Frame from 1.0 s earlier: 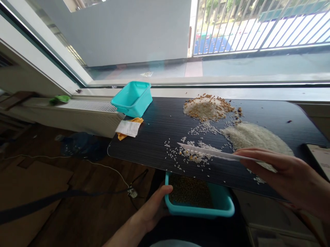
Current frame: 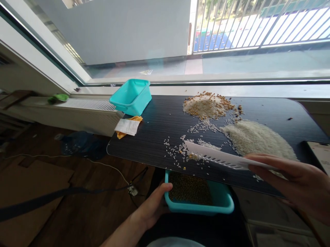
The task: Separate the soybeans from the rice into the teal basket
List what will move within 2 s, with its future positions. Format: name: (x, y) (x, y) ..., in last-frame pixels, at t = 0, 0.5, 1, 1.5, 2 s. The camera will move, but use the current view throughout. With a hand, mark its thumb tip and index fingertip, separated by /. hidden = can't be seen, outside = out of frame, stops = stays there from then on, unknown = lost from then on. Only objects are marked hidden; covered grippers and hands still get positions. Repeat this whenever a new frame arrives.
white slotted plastic scraper: (227, 159) (225, 169) (220, 178) (215, 162) (206, 153)
right hand: (252, 168)/(244, 163) (253, 177)/(243, 171) (250, 184)/(240, 179) (242, 170)/(233, 168) (229, 158)/(222, 157)

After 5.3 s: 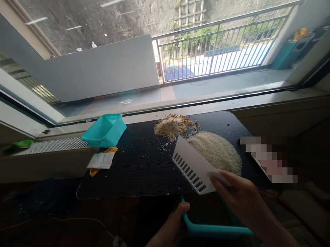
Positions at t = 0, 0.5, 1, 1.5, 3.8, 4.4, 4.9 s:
white slotted plastic scraper: (196, 167) (222, 154) (219, 148) (202, 128) (156, 155) (138, 129) (147, 146)
teal basket with soybeans: (217, 216) (228, 217) (233, 218) (220, 214) hidden (171, 213) (161, 211)
left hand: (187, 203)/(195, 200) (195, 199)/(205, 201) (197, 201)/(208, 204) (187, 201)/(198, 207) unknown
right hand: (213, 178)/(208, 173) (242, 162)/(240, 162) (239, 153)/(238, 153) (215, 137)/(215, 136) (174, 158)/(167, 157) (149, 128)/(149, 123) (161, 146)/(157, 140)

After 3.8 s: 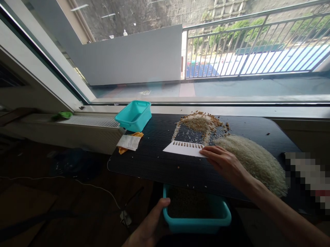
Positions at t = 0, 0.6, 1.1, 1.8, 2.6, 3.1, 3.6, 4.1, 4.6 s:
white slotted plastic scraper: (186, 149) (167, 120) (174, 138) (160, 155) (161, 116) (181, 133) (188, 157) (195, 170) (206, 162)
teal basket with soybeans: hidden (195, 208) (182, 203) (184, 203) (183, 198) (191, 205) (200, 210) (201, 210) (189, 206)
small batch of mixed rice and soybeans: hidden (189, 148) (189, 148) (189, 148) (189, 148) (189, 148) (188, 149) (188, 151) (186, 155)
right hand: (206, 156)/(198, 154) (179, 122)/(178, 116) (189, 141)/(185, 135) (173, 145)/(169, 142) (171, 115)/(171, 112) (196, 136)/(193, 132) (214, 161)/(202, 156) (225, 178)/(212, 169) (225, 172)/(215, 164)

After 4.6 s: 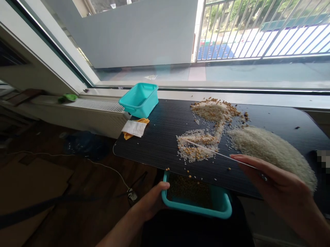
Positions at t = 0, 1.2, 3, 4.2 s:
white slotted plastic scraper: (222, 155) (184, 171) (244, 170) (216, 157)
teal basket with soybeans: (196, 196) (187, 193) (216, 219) (201, 207)
left hand: (170, 182)/(179, 184) (162, 181)/(171, 182) (182, 202)/(194, 202) (170, 193)/(182, 193)
right hand: (244, 168)/(235, 159) (210, 188)/(201, 182) (286, 197)/(276, 185) (243, 166)/(234, 162)

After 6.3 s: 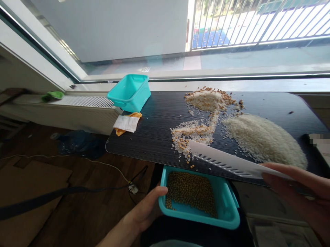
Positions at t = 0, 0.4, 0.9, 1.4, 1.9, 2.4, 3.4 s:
white slotted plastic scraper: (232, 163) (227, 159) (223, 169) (221, 165) (185, 165) (221, 122) (221, 150)
teal basket with soybeans: (199, 197) (198, 197) (198, 197) (195, 195) (180, 189) (193, 195) (200, 198)
left hand: (167, 188)/(179, 182) (167, 188)/(179, 181) (167, 187)/(180, 187) (164, 187)/(176, 186) (152, 184)/(165, 181) (159, 185)/(171, 181) (167, 188)/(181, 184)
right hand: (266, 178)/(260, 168) (263, 172)/(255, 165) (258, 178)/(250, 173) (254, 176)/(246, 171) (213, 174)/(203, 169) (244, 128)/(241, 121) (255, 159)/(245, 154)

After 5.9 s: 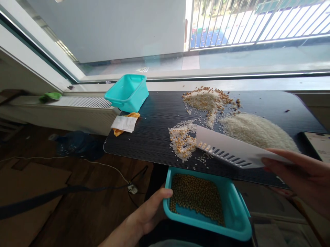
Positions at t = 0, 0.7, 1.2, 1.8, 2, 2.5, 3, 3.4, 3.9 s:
white slotted plastic scraper: hidden (220, 152) (223, 151) (217, 152) (221, 154) (218, 160) (215, 170) (210, 149) (223, 145)
teal basket with soybeans: (206, 202) (205, 200) (204, 200) (203, 198) (202, 199) (202, 199) (201, 198) (198, 195) (198, 195)
left hand: (171, 189)/(184, 188) (172, 189)/(183, 184) (170, 188)/(181, 182) (170, 187)/(180, 181) (170, 188)/(180, 181) (169, 188)/(178, 179) (169, 188)/(179, 180) (167, 186)/(176, 178) (166, 186)/(176, 179)

